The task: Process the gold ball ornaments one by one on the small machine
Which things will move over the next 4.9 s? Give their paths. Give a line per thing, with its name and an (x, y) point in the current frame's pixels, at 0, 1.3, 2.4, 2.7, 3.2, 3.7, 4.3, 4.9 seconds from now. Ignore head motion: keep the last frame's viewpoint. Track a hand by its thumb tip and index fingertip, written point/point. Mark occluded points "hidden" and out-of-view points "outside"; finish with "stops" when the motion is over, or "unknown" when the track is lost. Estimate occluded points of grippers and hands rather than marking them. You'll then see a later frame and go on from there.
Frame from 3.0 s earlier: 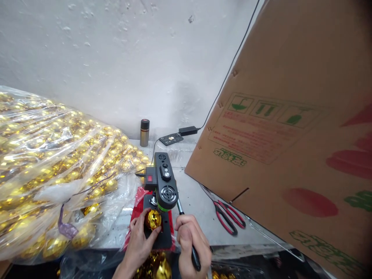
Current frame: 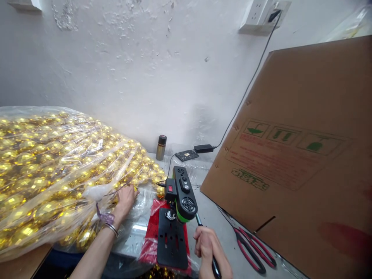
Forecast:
gold faceted ball ornament: (133, 190) (168, 232) (173, 239) stops
black-handled drill press lever: (208, 248) (212, 249) (205, 254) (205, 256) (205, 256) (205, 255) (208, 254) (204, 256)
left hand: (133, 190)/(131, 191) (169, 239)/(168, 220) (171, 248)/(172, 233) stops
right hand: (202, 232)/(190, 245) (201, 231)/(193, 243) (203, 248)/(190, 259) (202, 247)/(190, 259) (202, 248)/(190, 259) (203, 244)/(192, 260) (202, 241)/(195, 260) (202, 249)/(191, 263)

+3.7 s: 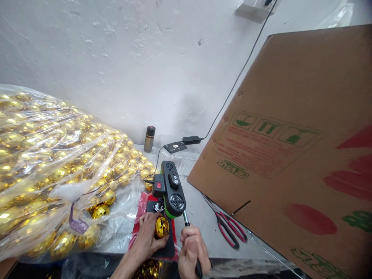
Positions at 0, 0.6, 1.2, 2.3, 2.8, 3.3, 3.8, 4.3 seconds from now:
gold faceted ball ornament: hidden hidden hidden hidden hidden (141, 207) (156, 227) (159, 231)
black-handled drill press lever: (192, 246) (196, 245) (191, 247) hidden hidden (202, 238) stops

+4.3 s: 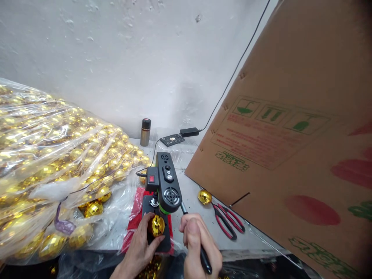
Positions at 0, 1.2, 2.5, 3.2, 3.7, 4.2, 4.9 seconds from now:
gold faceted ball ornament: (156, 226) (158, 223) (153, 261) hidden hidden hidden hidden
gold faceted ball ornament: (143, 177) (143, 177) (143, 177) (141, 173) (134, 217) (142, 221) (156, 230)
black-handled drill press lever: (196, 238) (186, 240) (191, 239) (194, 237) (196, 235) (196, 234) (196, 237)
left hand: (156, 232)/(152, 214) (157, 229)/(154, 214) (146, 254)/(146, 240) (145, 171)/(143, 168) (136, 200)/(140, 200) (139, 208)/(139, 202) (156, 227)/(152, 211)
right hand: (191, 220)/(179, 240) (186, 239)/(172, 249) (188, 226)/(175, 244) unknown

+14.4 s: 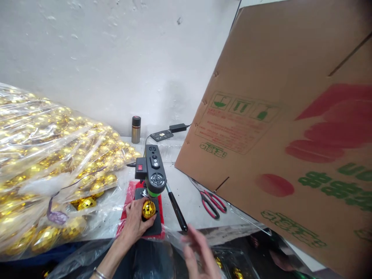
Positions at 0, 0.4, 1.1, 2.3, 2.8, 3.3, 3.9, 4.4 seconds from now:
gold faceted ball ornament: (148, 209) (150, 210) (150, 211) (150, 209) (142, 226) (133, 245) stops
gold faceted ball ornament: hidden hidden hidden hidden (104, 181) (117, 172) (117, 184) (129, 214)
black-handled drill press lever: (176, 208) (174, 218) (174, 220) (170, 218) (176, 211) (175, 211) (175, 209) (177, 208)
left hand: (149, 214)/(148, 201) (151, 217)/(150, 203) (151, 219)/(150, 204) (152, 213)/(151, 198) (128, 225)/(129, 212) (116, 178)/(118, 170) (125, 183)/(123, 180) (129, 202)/(131, 205)
right hand: (184, 241)/(188, 220) (171, 212)/(163, 223) (172, 218)/(161, 226) (170, 214)/(159, 223) (171, 203)/(162, 213) (168, 205)/(161, 215) (170, 202)/(161, 215) (172, 195)/(165, 214)

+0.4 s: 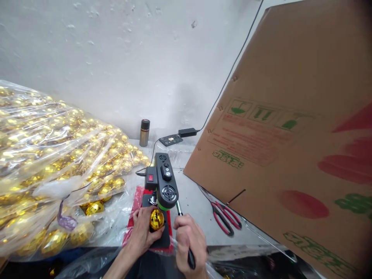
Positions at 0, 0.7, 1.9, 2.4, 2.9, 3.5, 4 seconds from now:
gold faceted ball ornament: (156, 219) (157, 220) (156, 218) (148, 236) (138, 257) stops
gold faceted ball ornament: hidden hidden hidden (111, 188) (124, 178) (125, 193) (139, 232)
black-handled drill press lever: (185, 236) (184, 236) (180, 234) (187, 226) (185, 226) (187, 225) (190, 225)
left hand: (157, 226)/(156, 211) (157, 228)/(156, 212) (158, 221)/(156, 205) (132, 232)/(134, 218) (122, 181)/(124, 173) (131, 187)/(129, 184) (135, 209)/(137, 211)
right hand: (182, 229)/(173, 240) (182, 234)/(169, 242) (180, 230)/(168, 238) (182, 218)/(172, 227) (179, 219)/(170, 230) (182, 217)/(171, 230) (185, 210)/(177, 232)

